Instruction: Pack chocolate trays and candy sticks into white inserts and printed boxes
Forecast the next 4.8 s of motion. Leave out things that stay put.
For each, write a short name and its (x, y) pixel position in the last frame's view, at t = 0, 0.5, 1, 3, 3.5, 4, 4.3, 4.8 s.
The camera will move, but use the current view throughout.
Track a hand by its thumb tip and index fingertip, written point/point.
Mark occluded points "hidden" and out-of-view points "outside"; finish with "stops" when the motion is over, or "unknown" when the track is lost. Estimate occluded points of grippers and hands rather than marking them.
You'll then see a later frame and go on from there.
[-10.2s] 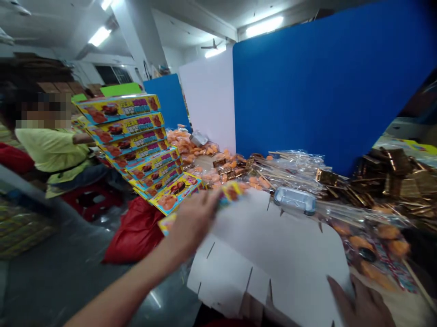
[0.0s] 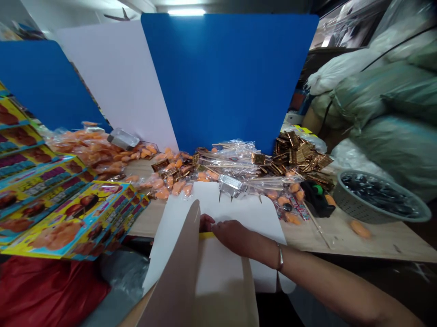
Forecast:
folding printed box with white interior: (208, 277) (209, 274) (211, 261) (203, 244) (186, 226) (195, 229) (200, 232) (201, 233)
silver foil tray: (232, 184) (232, 184) (232, 184) (159, 162) (175, 187) (195, 218) (214, 246) (215, 246)
stack of silver foil trays: (232, 187) (232, 187) (232, 187) (159, 165) stops
right hand: (222, 234)/(214, 232) (225, 234)/(211, 228) (216, 235)/(212, 235) (225, 226)/(219, 227) (227, 211)/(225, 209) (271, 194)/(269, 195) (296, 201)/(295, 199) (290, 201)/(293, 202)

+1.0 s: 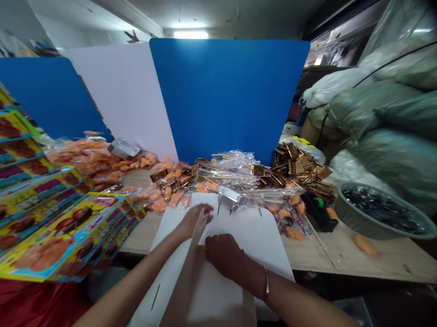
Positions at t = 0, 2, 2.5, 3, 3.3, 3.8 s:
folding printed box with white interior: (208, 282) (201, 261) (184, 241) (192, 245) (198, 247) (199, 249)
silver foil tray: (230, 197) (159, 172) (174, 198) (193, 232) (212, 264) (213, 264)
stack of silver foil trays: (230, 199) (159, 175) stops
left hand: (216, 210)/(221, 202) (162, 171)/(157, 170) unknown
right hand: (215, 251)/(211, 252) (224, 241)/(218, 242) (226, 225)/(224, 223) (272, 207)/(270, 209) (298, 214)/(297, 212) (292, 214)/(295, 216)

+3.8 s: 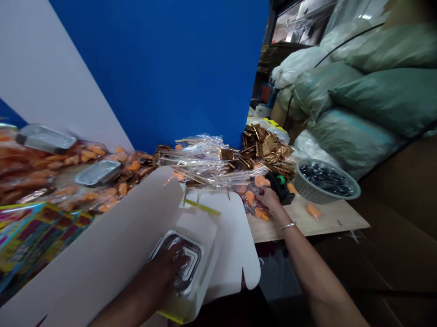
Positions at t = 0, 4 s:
folding printed box with white interior: (160, 250) (175, 286)
silver foil tray: (178, 262) (184, 292)
small clear printed packet: (258, 202) (197, 262)
left hand: (167, 280)/(190, 260) (182, 213)/(184, 224)
right hand: (257, 196)/(259, 197) (201, 251)/(202, 251)

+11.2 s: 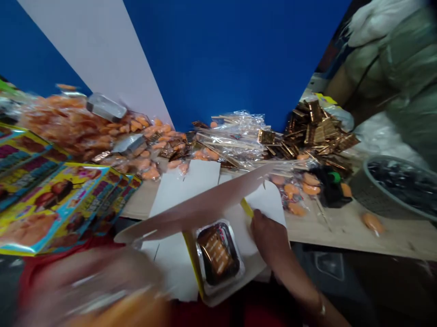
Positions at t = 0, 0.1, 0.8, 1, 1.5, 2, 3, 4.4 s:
folding printed box with white interior: (218, 241) (219, 230) (217, 226) (217, 227) (212, 231) (217, 237) (219, 232) (230, 250)
silver foil tray: (218, 253) (217, 253) (214, 250) (213, 251) (206, 255) (211, 261) (205, 235) (211, 251)
bronze foil sachet: (218, 252) hidden hidden hidden hidden (215, 269) hidden (211, 254)
clear bag of orange pieces: hidden (225, 251) (244, 227) (243, 228) (244, 238) (247, 233) (243, 238) (246, 250)
small wrapped orange piece: (296, 209) (296, 209) (295, 204) (279, 221) (251, 245) (250, 245) (248, 245) (249, 257)
wrapped stick: (321, 213) (321, 213) (321, 213) (321, 213) (321, 206) (249, 215) (219, 260) (216, 247)
right hand: (259, 221)/(254, 221) (259, 221)/(255, 220) (304, 213)/(297, 207) (283, 224)/(278, 220) (322, 216)/(318, 212) (243, 255)/(238, 247) (264, 191)/(264, 182) (262, 231)/(259, 216)

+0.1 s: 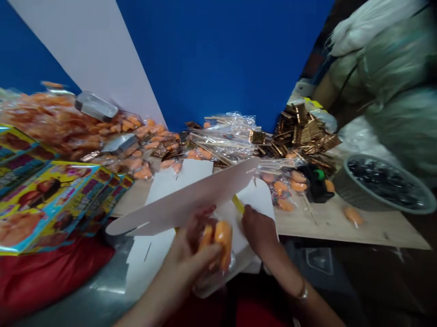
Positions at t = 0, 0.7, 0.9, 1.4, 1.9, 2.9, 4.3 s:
folding printed box with white interior: (212, 227) (209, 223) (209, 224) (204, 228) (209, 232) (210, 228) (221, 243)
silver foil tray: (209, 249) (206, 246) (205, 247) (198, 250) (202, 255) (198, 231) (202, 245)
bronze foil sachet: hidden hidden hidden hidden (206, 262) hidden (202, 247)
clear bag of orange pieces: (216, 243) (235, 223) (234, 224) (235, 233) (237, 227) (234, 233) (236, 243)
small wrapped orange piece: (285, 205) (283, 200) (267, 215) (242, 240) (241, 239) (239, 239) (238, 249)
wrapped stick: (309, 209) (309, 209) (309, 209) (308, 202) (239, 210) (211, 256) (208, 243)
left hand: (218, 233)/(211, 204) (232, 230)/(234, 210) (232, 230)/(234, 210) (235, 249)/(243, 229) (223, 222)/(233, 210) (217, 250)/(232, 225) (182, 221)/(185, 212)
right hand: (250, 217)/(246, 216) (291, 208)/(285, 203) (271, 218)/(266, 214) (308, 210)/(304, 207) (233, 248)/(228, 241) (253, 187)/(253, 179) (251, 224)/(249, 211)

